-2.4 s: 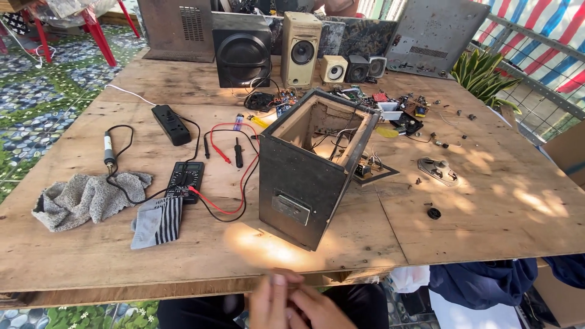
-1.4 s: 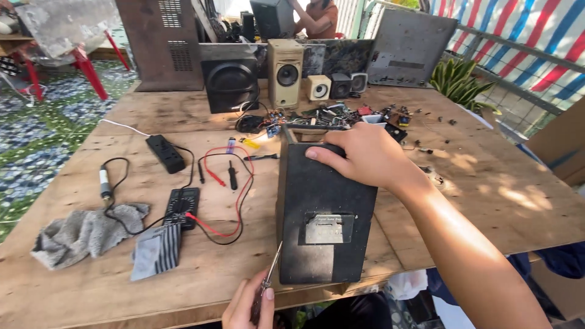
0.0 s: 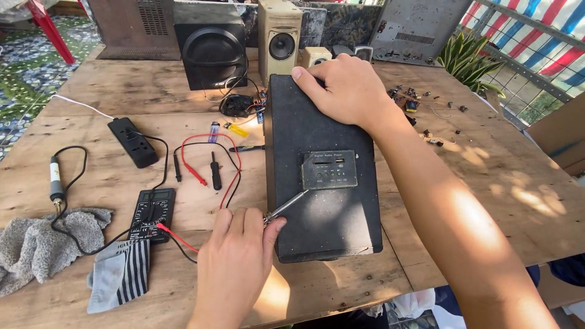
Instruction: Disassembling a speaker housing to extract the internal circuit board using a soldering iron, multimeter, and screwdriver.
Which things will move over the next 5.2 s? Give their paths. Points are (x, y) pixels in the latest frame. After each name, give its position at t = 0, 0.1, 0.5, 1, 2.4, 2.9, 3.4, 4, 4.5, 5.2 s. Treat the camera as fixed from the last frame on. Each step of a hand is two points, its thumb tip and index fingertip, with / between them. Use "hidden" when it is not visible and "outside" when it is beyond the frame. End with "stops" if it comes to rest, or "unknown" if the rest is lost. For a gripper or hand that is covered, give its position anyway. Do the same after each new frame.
left hand: (281, 222)/(252, 236) (280, 220)/(253, 236) (274, 219)/(254, 225) (270, 218)/(257, 222) (274, 216)/(255, 233) (274, 219)/(252, 233) (274, 221)/(245, 240) stops
right hand: (296, 73)/(323, 102) (296, 73)/(318, 102) (293, 73)/(317, 100) (294, 72)/(324, 100) (294, 71)/(322, 99) (293, 71)/(324, 99) (293, 70)/(321, 100) (293, 72)/(324, 99) (291, 72)/(320, 103) (292, 73)/(301, 99)

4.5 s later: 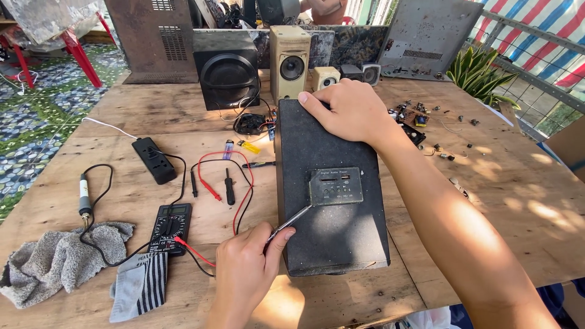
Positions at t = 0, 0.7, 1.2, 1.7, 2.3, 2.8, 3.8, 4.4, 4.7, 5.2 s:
black speaker housing: (332, 186) (332, 190) (333, 193) (334, 199) stops
clear-handled screwdriver: (277, 232) (276, 234) (269, 208) (268, 211) (267, 198) (269, 193) (269, 193) (268, 192) (267, 194) (267, 198)
left hand: (288, 232)/(263, 251) (286, 231)/(262, 252) (278, 215)/(243, 225) (275, 214)/(245, 221) (275, 204)/(244, 206) (275, 198)/(243, 200) (282, 194)/(242, 203) (279, 195)/(240, 199) (278, 201)/(240, 203) (282, 200)/(243, 211)
right hand: (301, 96)/(329, 123) (303, 97)/(312, 120) (305, 101)/(311, 115) (307, 102)/(310, 116) (308, 102)/(309, 114) (306, 102)/(313, 122) (306, 100)/(321, 128) (306, 100)/(324, 128) (305, 96)/(325, 128) (306, 95)/(320, 125)

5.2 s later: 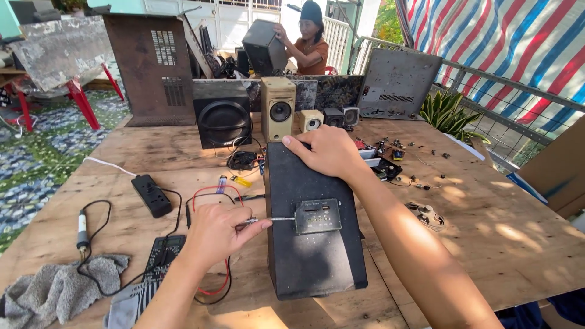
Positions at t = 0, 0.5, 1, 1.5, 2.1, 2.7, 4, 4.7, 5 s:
black speaker housing: (314, 219) (311, 207) (311, 211) (309, 213) (311, 213) (310, 213) (311, 216) (314, 234) (314, 243)
clear-handled screwdriver: (256, 220) (282, 283) (311, 263) (306, 268) (311, 270) (317, 270) (284, 274) (264, 245) (273, 216)
left hand: (268, 221)/(234, 232) (278, 294)/(276, 282) (315, 283)/(307, 269) (311, 277)/(299, 267) (316, 273)/(308, 268) (320, 283)/(317, 264) (288, 278)/(281, 274) (264, 250)/(264, 237) (283, 226)/(281, 226)
right hand: (287, 134)/(300, 158) (283, 135)/(286, 146) (284, 136)/(295, 151) (287, 136)/(287, 140) (289, 136)/(289, 141) (295, 139)/(294, 143) (294, 138)/(297, 144) (294, 154)/(316, 173) (293, 161)/(317, 179)

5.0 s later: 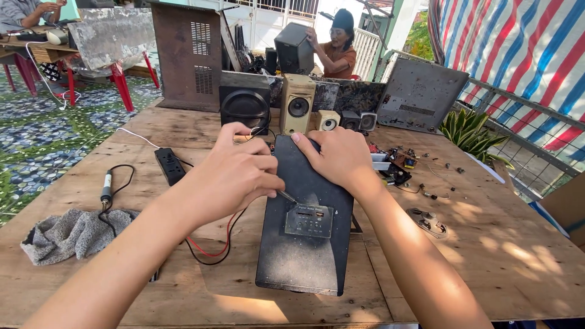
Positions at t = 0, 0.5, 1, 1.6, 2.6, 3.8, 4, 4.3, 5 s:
clear-handled screwdriver: (270, 178) (282, 176) (283, 178) (278, 179) stops
left hand: (277, 188)/(276, 189) (298, 177)/(282, 174) (297, 159)/(282, 164) (282, 166)/(284, 134) (286, 171)/(290, 126) (286, 154)/(287, 133) (279, 149)/(286, 133) (277, 147)/(285, 132) (278, 153)/(286, 137)

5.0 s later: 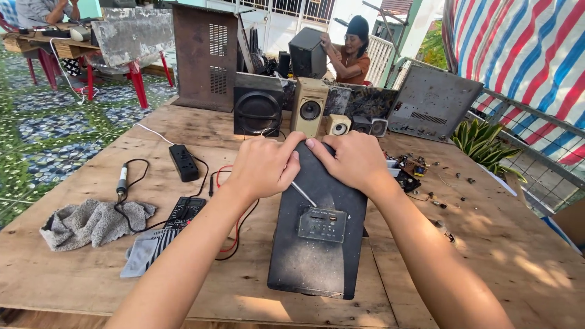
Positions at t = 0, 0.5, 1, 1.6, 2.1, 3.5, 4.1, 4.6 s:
clear-handled screwdriver: (291, 181) (287, 183) (288, 184) (287, 182) (286, 179) (274, 203) (275, 196) (277, 195)
left hand: (293, 154)/(302, 139) (290, 158)/(301, 137) (291, 161)/(301, 139) (301, 161)/(281, 169) (303, 161)/(275, 168) (278, 178)/(266, 200) (281, 174)/(268, 194) (283, 172)/(271, 194)

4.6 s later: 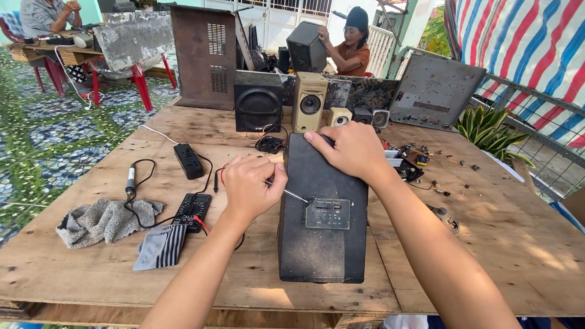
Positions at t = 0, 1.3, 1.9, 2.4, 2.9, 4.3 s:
black speaker housing: (324, 207) (316, 213) (292, 212) (295, 208) (298, 205) (293, 202)
clear-handled screwdriver: (275, 186) (215, 195) (208, 271) (261, 276) hidden (337, 270)
left hand: (280, 164)/(270, 185) (217, 181)/(203, 198) (204, 256)/(202, 271) (249, 274)/(262, 282) (303, 288)/(310, 298) (286, 297)/(285, 272)
right hand: (307, 135)/(323, 151) (299, 144)/(322, 158) (272, 210)/(302, 204) (311, 202)/(313, 195) (341, 275)/(315, 285) (307, 279)/(326, 267)

